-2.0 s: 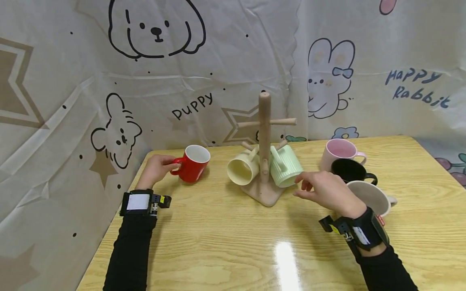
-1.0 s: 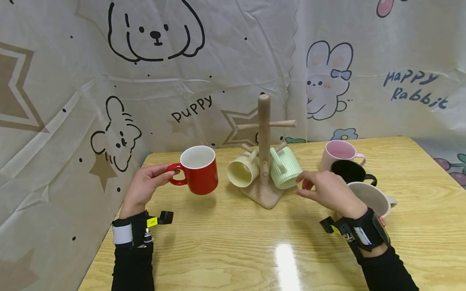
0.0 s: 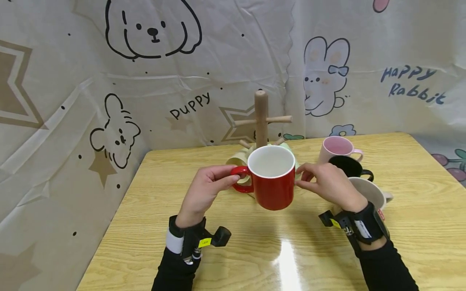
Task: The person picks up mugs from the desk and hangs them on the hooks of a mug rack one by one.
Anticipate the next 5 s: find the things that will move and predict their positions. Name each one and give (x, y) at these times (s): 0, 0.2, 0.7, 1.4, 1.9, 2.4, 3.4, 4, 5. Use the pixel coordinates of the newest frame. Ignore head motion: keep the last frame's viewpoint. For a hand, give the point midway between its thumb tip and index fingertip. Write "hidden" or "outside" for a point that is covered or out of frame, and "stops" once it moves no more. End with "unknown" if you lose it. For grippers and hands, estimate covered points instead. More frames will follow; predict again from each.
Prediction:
red mug: (272, 178) (274, 180) (276, 186) (279, 195) (275, 197) (278, 193) (275, 189) (273, 186) (269, 184)
left hand: (236, 171) (239, 173) (241, 179) (246, 186) (223, 177) (200, 172) (208, 178) (212, 182) (215, 181)
right hand: (289, 179) (289, 178) (292, 159) (270, 183) (266, 185) (275, 184) (271, 180) stops

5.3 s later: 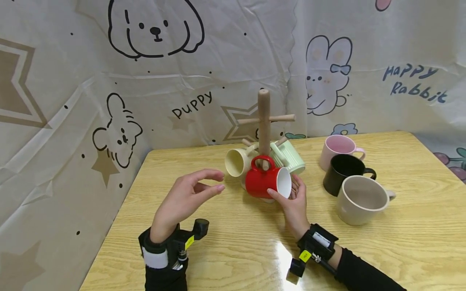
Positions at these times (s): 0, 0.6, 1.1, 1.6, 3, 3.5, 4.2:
large beige mug: (362, 200) (362, 200) (362, 200) (362, 200) (362, 199) (353, 201) (323, 174)
left hand: (220, 181) (212, 178) (205, 175) (202, 174) (209, 181) stops
right hand: (277, 179) (312, 156) (342, 142) (301, 170) (375, 192) (372, 189) (350, 167)

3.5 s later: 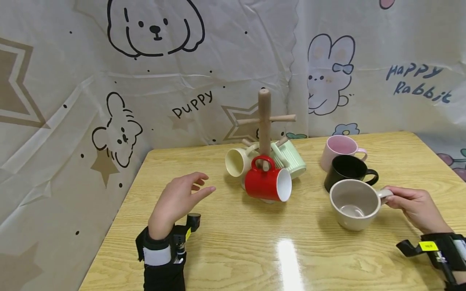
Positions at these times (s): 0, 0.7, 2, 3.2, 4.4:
large beige mug: (355, 205) (326, 178) (255, 195) (254, 187) (223, 141)
left hand: (208, 182) (208, 182) (219, 169) (248, 170) (213, 134)
right hand: (374, 190) (352, 169) (282, 180) (282, 177) (292, 172)

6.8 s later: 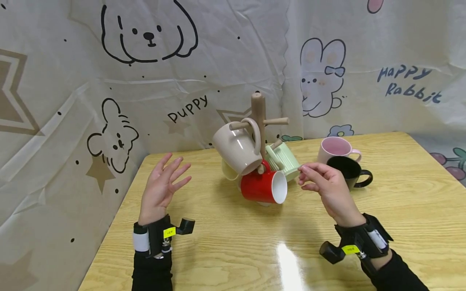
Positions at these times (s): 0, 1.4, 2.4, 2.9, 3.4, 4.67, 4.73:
red mug: (263, 186) (263, 186) (237, 182) (233, 180) stops
large beige mug: (237, 148) (237, 148) (233, 134) stops
black mug: (347, 171) (347, 171) (347, 171) (347, 171) (347, 171) (339, 178) (339, 178)
left hand: (172, 156) (203, 180) (204, 182) (204, 182) (204, 184) (207, 187) (207, 187)
right hand: (295, 169) (271, 129) (257, 132) (257, 143) (307, 171) (356, 174) (355, 173)

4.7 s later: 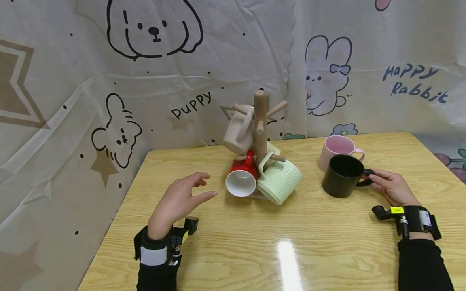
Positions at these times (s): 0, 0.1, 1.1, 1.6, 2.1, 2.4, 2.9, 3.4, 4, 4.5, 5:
black mug: (343, 176) (343, 176) (324, 180) (277, 196) (265, 202) (265, 199) (259, 199) (248, 175) (242, 152) (254, 153) (254, 153)
left hand: (210, 183) (210, 183) (211, 184) (213, 185) (217, 179) (236, 175) (254, 183) (238, 162) (233, 145) (241, 150) (231, 152)
right hand: (359, 173) (359, 173) (342, 162) (303, 177) (288, 189) (289, 186) (282, 183) (295, 171) (295, 173) stops

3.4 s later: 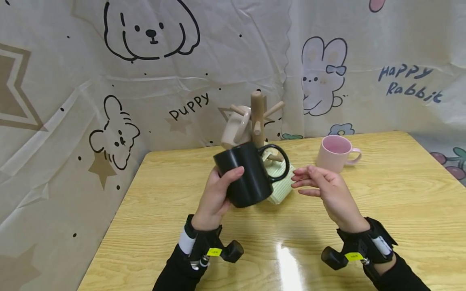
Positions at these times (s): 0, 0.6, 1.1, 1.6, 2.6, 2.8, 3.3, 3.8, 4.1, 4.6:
red mug: (236, 173) (236, 173) (236, 173) (236, 173) (236, 173) (236, 173) (236, 173) (238, 163) (243, 153) hidden
large beige mug: (236, 129) (236, 129) (236, 129) (236, 129) (236, 129) (236, 129) (236, 129) (272, 118) (269, 120) (297, 128)
black mug: (245, 175) (239, 153) (251, 153) (251, 153) (250, 153) (250, 153) (250, 153) (235, 136) (236, 127) (238, 123)
left hand: (235, 162) (230, 145) (238, 151) (228, 153) (204, 165) (205, 166) (210, 169) stops
right hand: (292, 171) (292, 173) (288, 176) (290, 174) (278, 108) (270, 110) (274, 115) (273, 124) (264, 124) (256, 125)

